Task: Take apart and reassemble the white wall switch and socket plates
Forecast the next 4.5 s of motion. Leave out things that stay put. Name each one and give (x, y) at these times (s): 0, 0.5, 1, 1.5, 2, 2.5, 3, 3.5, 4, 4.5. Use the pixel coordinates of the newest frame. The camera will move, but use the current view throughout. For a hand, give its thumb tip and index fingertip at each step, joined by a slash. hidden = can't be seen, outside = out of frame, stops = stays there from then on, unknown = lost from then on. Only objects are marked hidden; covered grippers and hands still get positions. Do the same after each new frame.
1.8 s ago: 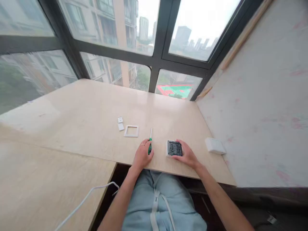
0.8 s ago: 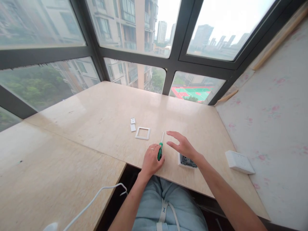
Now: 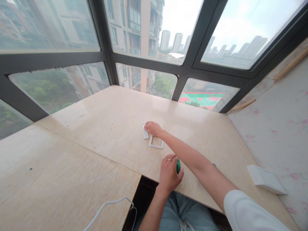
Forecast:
white switch box with dark mechanism: (214, 166) (214, 166) (214, 166) (214, 166) (219, 171) (229, 171) (231, 168) (235, 168) (237, 169) (233, 170)
small white rocker plate: (144, 126) (145, 126) (154, 123) (201, 141) (236, 165) (242, 172) (233, 171) (231, 170) (227, 165) (225, 168)
green-handled screwdriver: (179, 165) (178, 166) (177, 160) (178, 157) stops
left hand: (181, 168)/(181, 160) (180, 167)/(181, 162) (180, 167)/(180, 157) (184, 170)/(186, 163) (206, 183)/(205, 156) (220, 183)/(210, 154) (219, 179)/(216, 156) (226, 182)/(224, 158) (227, 180)/(231, 158) (228, 182)/(225, 156)
right hand: (144, 129)/(145, 130) (144, 128)/(146, 126) (152, 123)/(153, 122) (199, 142)/(195, 139) (233, 168)/(226, 160) (241, 170)/(232, 166) (231, 170)/(225, 165) (230, 169)/(224, 164) (227, 169)/(222, 163) (225, 169)/(220, 167)

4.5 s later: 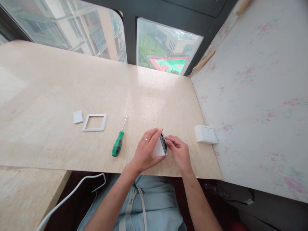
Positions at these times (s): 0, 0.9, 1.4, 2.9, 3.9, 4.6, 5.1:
white switch box with dark mechanism: (161, 146) (153, 143) (152, 142) (161, 139) (169, 132) stops
small white rocker plate: (165, 141) (158, 139) (156, 138) (165, 141) (172, 132) (170, 132) (169, 134)
small white rocker plate: (78, 117) (78, 117) (78, 117) (78, 117) (77, 117) (118, 123) (157, 133)
left hand: (166, 152)/(163, 128) (159, 151)/(151, 129) (157, 152)/(148, 131) (164, 161)/(151, 126) (81, 121)/(74, 116) (113, 131)/(115, 125) (160, 134)/(158, 130)
right hand: (166, 140)/(164, 138) (160, 146)/(157, 137) (156, 148)/(154, 137) (172, 132)/(153, 133) (179, 124)/(162, 126) (178, 124)/(162, 124) (180, 128)/(167, 121)

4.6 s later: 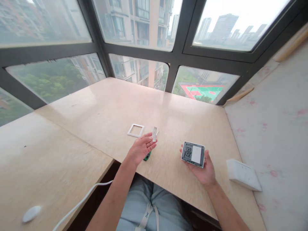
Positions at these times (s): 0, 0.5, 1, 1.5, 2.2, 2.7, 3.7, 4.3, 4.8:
white switch box with dark mechanism: (193, 154) (195, 155) (195, 154) (198, 153) (198, 153) (193, 154) (182, 156) stops
small white rocker plate: (196, 154) (195, 155) (192, 153) (200, 153) (202, 153) (196, 154) (185, 156) stops
small white rocker plate: (154, 133) (184, 151) (188, 148) (194, 149) (194, 149) (189, 152) (179, 153) stops
left hand: (152, 138)/(152, 135) (187, 153)/(185, 149) (187, 155)/(189, 151) (196, 160)/(198, 152) (199, 167)/(200, 153) (191, 165)/(191, 142) (179, 164)/(182, 142) (179, 165)/(178, 142) (180, 167)/(178, 142)
right hand: (206, 148)/(189, 145) (208, 153)/(195, 143) (203, 150)/(194, 142) (210, 150)/(196, 146) (210, 148)/(194, 145) (201, 147)/(186, 148) (187, 156)/(187, 147) (187, 156)/(187, 147) (184, 169)/(188, 147)

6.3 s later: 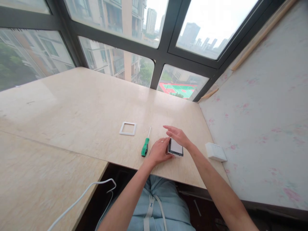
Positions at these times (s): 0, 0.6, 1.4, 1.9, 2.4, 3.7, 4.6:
white square switch frame: (128, 129) (127, 130) (161, 133) (184, 154) (191, 146) (177, 145) (177, 146)
left hand: (174, 157)/(172, 140) (172, 153)/(172, 147) (172, 155)/(169, 140) (175, 139)/(184, 140) (205, 160)/(184, 133) (174, 155)/(172, 137) (174, 154)/(173, 137)
right hand: (167, 132)/(163, 126) (129, 137)/(127, 124) (166, 144)/(162, 116) (192, 165)/(184, 133) (196, 166)/(196, 131) (181, 155)/(182, 136) (181, 155)/(182, 137)

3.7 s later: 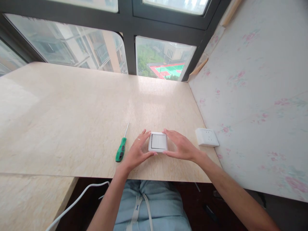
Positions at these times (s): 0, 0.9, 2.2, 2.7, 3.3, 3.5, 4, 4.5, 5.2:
right hand: (164, 152)/(162, 129) (164, 152)/(163, 131) (164, 154)/(162, 131) (164, 153)/(162, 131) (164, 153)/(162, 131) (164, 153)/(161, 132) (164, 153)/(160, 133) (165, 153)/(163, 131) (173, 154)/(176, 134)

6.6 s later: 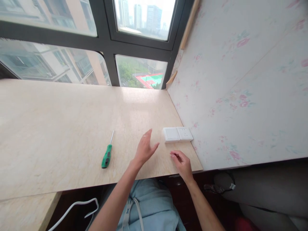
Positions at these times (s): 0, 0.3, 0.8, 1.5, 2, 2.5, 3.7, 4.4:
green-handled screwdriver: (109, 150) (109, 150) (107, 155) (150, 117) (168, 125) stops
left hand: (157, 142)/(152, 129) (101, 153)/(98, 148) (89, 159)/(91, 157) (84, 160)/(86, 158) (86, 160)/(86, 158) (87, 160)/(87, 158) (119, 147)/(121, 145) (118, 148)/(120, 148)
right hand: (172, 154)/(171, 153) (166, 155)/(164, 154) (112, 154)/(103, 158) (151, 120)/(151, 120) (169, 126)/(168, 126) (169, 126)/(167, 126) (144, 148)/(143, 150) (143, 150)/(142, 152)

